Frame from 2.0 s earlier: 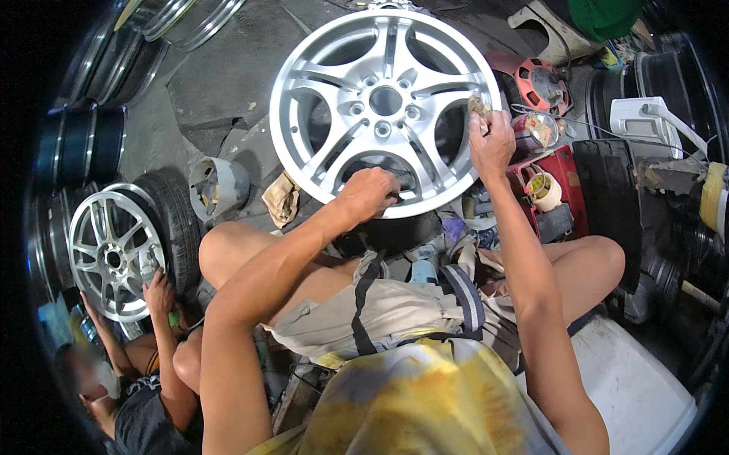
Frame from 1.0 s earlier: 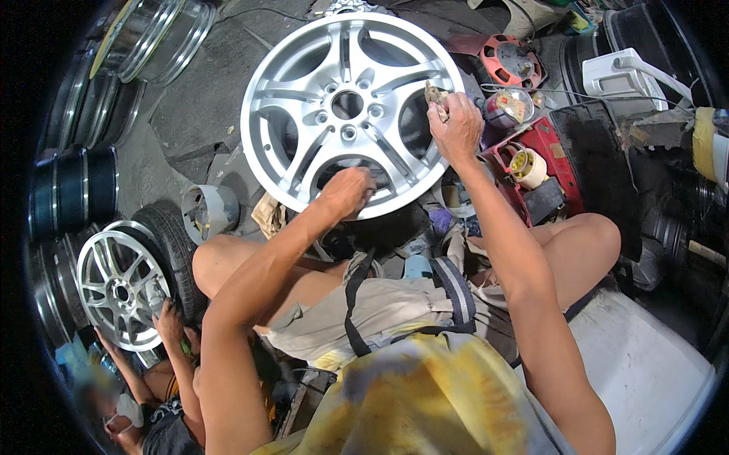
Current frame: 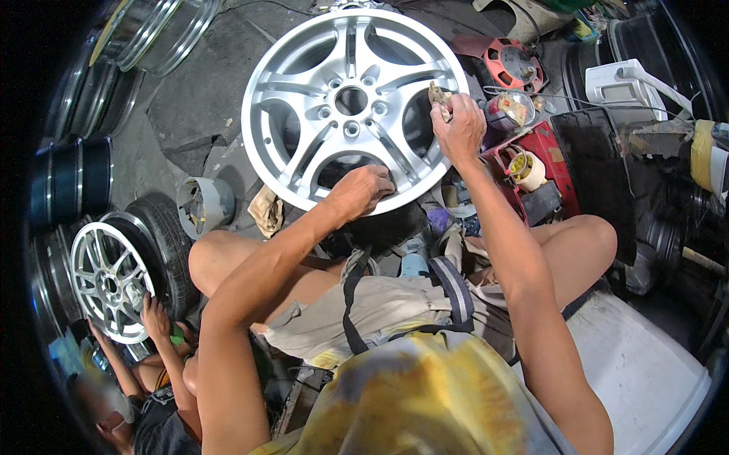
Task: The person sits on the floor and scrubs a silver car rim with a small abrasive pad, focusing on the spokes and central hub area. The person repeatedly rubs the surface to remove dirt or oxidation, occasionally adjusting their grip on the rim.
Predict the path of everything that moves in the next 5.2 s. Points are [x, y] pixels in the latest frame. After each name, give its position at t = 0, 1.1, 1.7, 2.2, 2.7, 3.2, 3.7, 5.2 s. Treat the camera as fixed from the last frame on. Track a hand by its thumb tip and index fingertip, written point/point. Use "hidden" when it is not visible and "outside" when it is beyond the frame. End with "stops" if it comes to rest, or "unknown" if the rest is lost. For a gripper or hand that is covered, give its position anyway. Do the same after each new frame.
left hand: [381, 197]/[388, 190] [364, 199]/[373, 192] [367, 194]/[377, 186] [374, 199]/[382, 191] [373, 198]/[385, 191] [373, 194]/[382, 188] [371, 197]/[382, 189] [374, 195]/[377, 192]

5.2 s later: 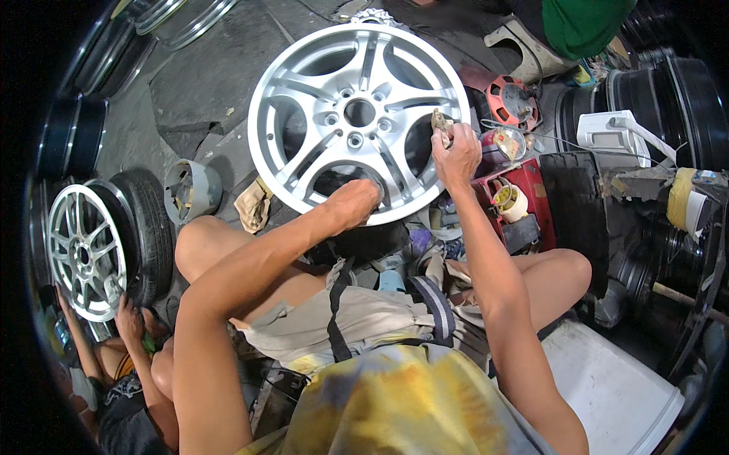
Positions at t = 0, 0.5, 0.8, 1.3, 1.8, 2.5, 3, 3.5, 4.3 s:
crumpled beige rag: [441, 125] [443, 126] [453, 127] [364, 198] [339, 199] [379, 194] [378, 190] [441, 258] [526, 214]
small dark sandpaper piece: hidden hidden hidden [213, 59] [176, 85] [183, 78] [191, 75] [192, 73] [281, 49]
left hand: [365, 208]/[368, 206] [377, 205]/[381, 202] [364, 176]/[371, 171] [218, 60]/[221, 57] [176, 72]/[182, 71] [181, 67]/[182, 61] [189, 66]/[191, 59] [195, 40]/[205, 39] [285, 43]/[281, 33]
right hand: [439, 132]/[450, 136] [441, 132]/[451, 135] [456, 128]/[464, 129] [352, 214]/[364, 202] [341, 206]/[344, 202] [383, 205]/[378, 201] [375, 203]/[378, 199] [442, 241]/[441, 251] [529, 207]/[530, 205]

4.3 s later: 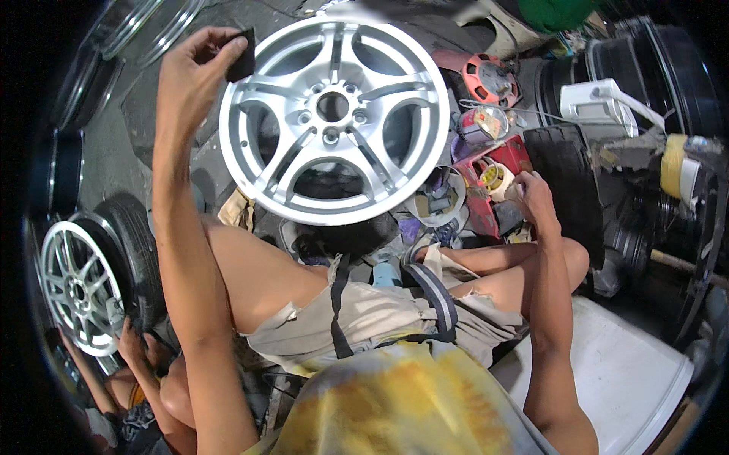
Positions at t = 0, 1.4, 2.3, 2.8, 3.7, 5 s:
small dark sandpaper piece: [240, 55] [414, 180] [418, 169] [412, 182] [407, 191] [403, 189]
left hand: [243, 47]/[239, 38] [408, 192]/[409, 177] [403, 165]/[405, 162] [404, 181]/[406, 184] [407, 186]/[404, 199] [394, 188]/[399, 185]
right hand: [517, 184]/[518, 182] [432, 173]/[421, 175] [436, 168]/[429, 161] [429, 181]/[423, 173] [417, 192]/[419, 183] [418, 195]/[412, 180]

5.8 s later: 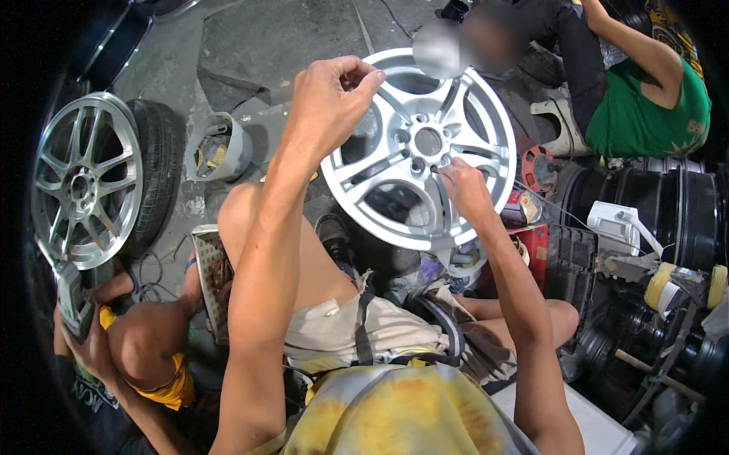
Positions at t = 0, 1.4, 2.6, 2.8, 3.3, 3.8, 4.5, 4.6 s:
small dark sandpaper piece: hidden hidden [469, 147] [459, 148] [450, 146] [451, 145] hidden hidden
left hand: [381, 74]/[371, 79] [388, 75]/[374, 84] [397, 85]/[381, 91] [400, 87]/[384, 93] [403, 89]/[387, 96] [392, 90]/[376, 96] [399, 94]/[383, 100] [403, 94]/[387, 100]
right hand: [444, 176]/[442, 172] [441, 171]/[439, 170] [482, 148]/[482, 146] [472, 151]/[473, 149] [460, 148]/[458, 145] stops

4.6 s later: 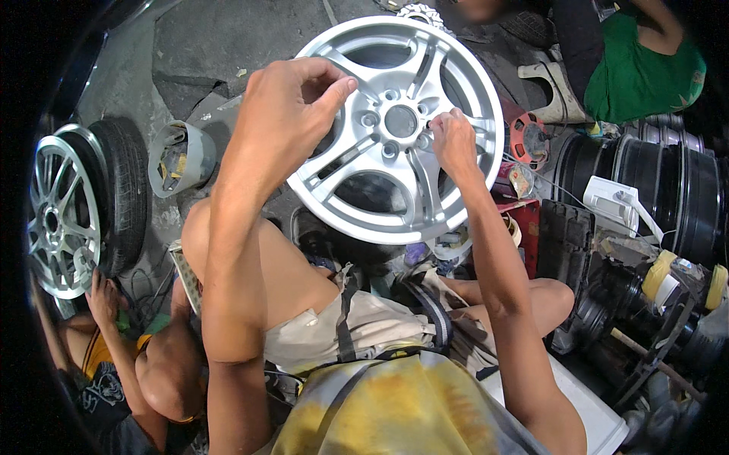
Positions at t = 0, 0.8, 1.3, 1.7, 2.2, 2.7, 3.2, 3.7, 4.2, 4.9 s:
small dark sandpaper piece: hidden hidden hidden hidden [413, 94] [411, 92] [394, 99] [378, 105] [381, 118] [386, 139]
left hand: [354, 82]/[338, 90] [357, 79]/[341, 87] [351, 78]/[337, 86] [350, 78]/[336, 85] [353, 81]/[338, 83] [354, 76]/[339, 79] [352, 74]/[337, 77] [342, 76]/[328, 81] [337, 78]/[326, 82] [344, 79]/[330, 85]
right hand: [437, 123]/[439, 124] [429, 92]/[430, 91] [416, 92]/[419, 91] [416, 91]/[418, 93] [417, 91]/[418, 91] [425, 89]/[428, 87] [386, 101]/[385, 103] [392, 99]/[390, 100] [383, 92]/[381, 91] [404, 141]/[404, 139]

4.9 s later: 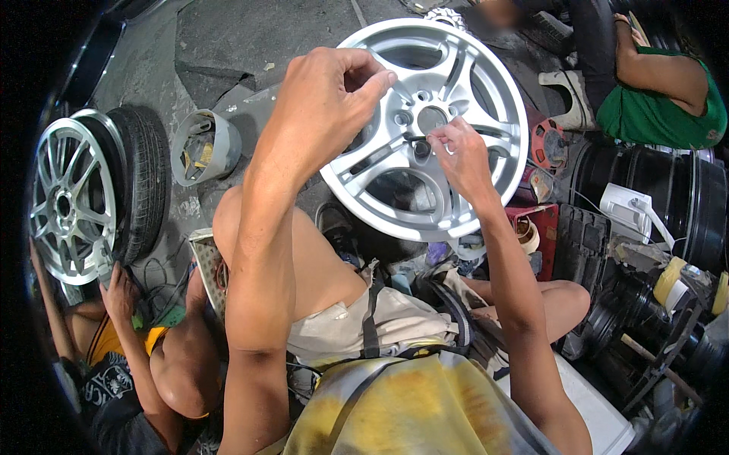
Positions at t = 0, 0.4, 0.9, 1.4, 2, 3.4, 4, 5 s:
small dark sandpaper piece: [417, 139] hidden hidden hidden hidden [544, 190] hidden hidden
left hand: [393, 76]/[376, 81] [380, 76]/[362, 83] [393, 81]/[377, 87] [393, 76]/[376, 82] [383, 69]/[367, 76] [545, 193]/[537, 183] [522, 125]/[506, 123] [484, 101]/[463, 99]
right hand: [435, 141]/[435, 139] [420, 146]/[419, 142] [410, 139]/[411, 139] [413, 137]/[414, 137] [414, 135]/[419, 133] [546, 198]/[539, 190] [496, 215]/[497, 200] [440, 172]/[440, 166]

